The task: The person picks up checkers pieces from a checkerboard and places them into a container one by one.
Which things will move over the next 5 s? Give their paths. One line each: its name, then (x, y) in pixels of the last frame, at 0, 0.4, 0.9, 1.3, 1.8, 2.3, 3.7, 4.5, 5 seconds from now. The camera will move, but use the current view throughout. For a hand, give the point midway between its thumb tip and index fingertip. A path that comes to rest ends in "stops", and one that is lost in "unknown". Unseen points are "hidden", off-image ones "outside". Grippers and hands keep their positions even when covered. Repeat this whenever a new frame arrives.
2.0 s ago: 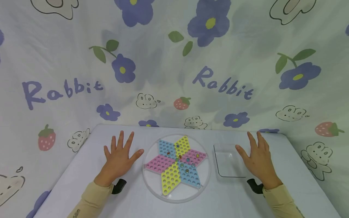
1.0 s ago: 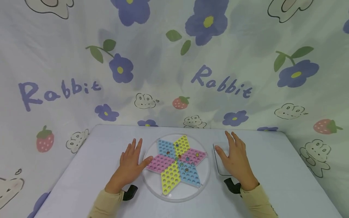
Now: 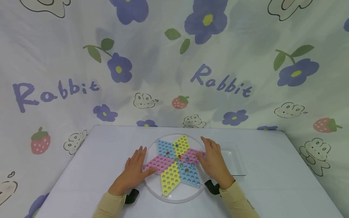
yellow glass marble: (197, 156) (197, 155) (197, 155) (197, 155) (197, 155) (197, 154) (204, 149) (212, 146) (215, 146)
right hand: (194, 147) (189, 151) (189, 154) (191, 155) (191, 156) (190, 156) (198, 150) (207, 148) (209, 147)

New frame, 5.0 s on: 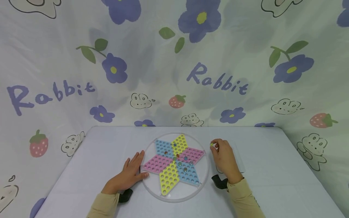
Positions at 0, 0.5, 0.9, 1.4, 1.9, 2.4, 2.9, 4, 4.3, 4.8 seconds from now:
yellow glass marble: (212, 145) (214, 145) (215, 147) hidden hidden hidden hidden (235, 170) stops
right hand: (206, 146) (208, 146) (210, 147) (210, 150) (210, 151) (208, 148) (200, 150) (186, 160) (185, 162) (185, 164)

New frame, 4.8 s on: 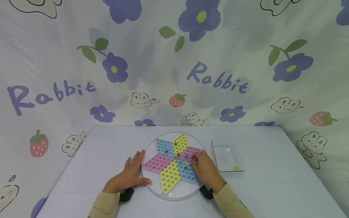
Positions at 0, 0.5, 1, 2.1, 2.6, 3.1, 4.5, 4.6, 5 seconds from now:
pale blue glass marble: (191, 162) (191, 161) (192, 161) (196, 157) (200, 153) (204, 150) (214, 147) stops
right hand: (185, 163) (186, 164) (186, 164) (190, 159) (193, 156) (197, 153) (209, 149) stops

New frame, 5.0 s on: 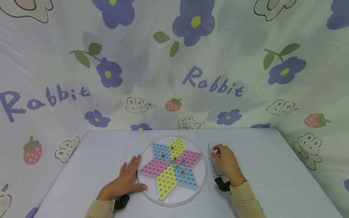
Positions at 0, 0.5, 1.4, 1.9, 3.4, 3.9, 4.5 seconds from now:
pale blue glass marble: (213, 151) (213, 153) hidden hidden (230, 168) stops
right hand: (208, 153) (208, 155) (208, 156) (206, 154) (190, 159) (184, 164) (178, 169)

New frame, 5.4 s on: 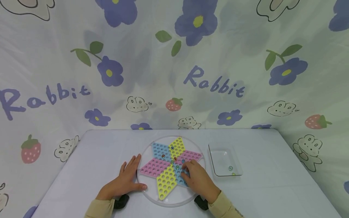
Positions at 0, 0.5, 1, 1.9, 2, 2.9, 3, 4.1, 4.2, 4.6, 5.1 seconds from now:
amber glass marble: (183, 171) (183, 171) (183, 172) (185, 169) (186, 168) (194, 161) (195, 161) (205, 155) (206, 154) (209, 152) (212, 153)
right hand: (175, 174) (176, 176) (175, 175) (178, 172) (179, 171) (187, 164) (188, 163) (199, 157) (200, 157) (204, 155) (207, 154)

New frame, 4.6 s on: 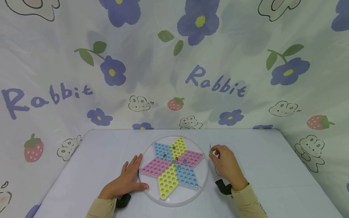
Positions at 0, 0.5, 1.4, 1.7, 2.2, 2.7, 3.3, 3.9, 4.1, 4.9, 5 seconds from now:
amber glass marble: (210, 152) (214, 153) hidden hidden hidden (232, 166) stops
right hand: (205, 155) (208, 154) (210, 156) (210, 156) (207, 155) (197, 156) (188, 159) (182, 160) (180, 160) (179, 162) (179, 162)

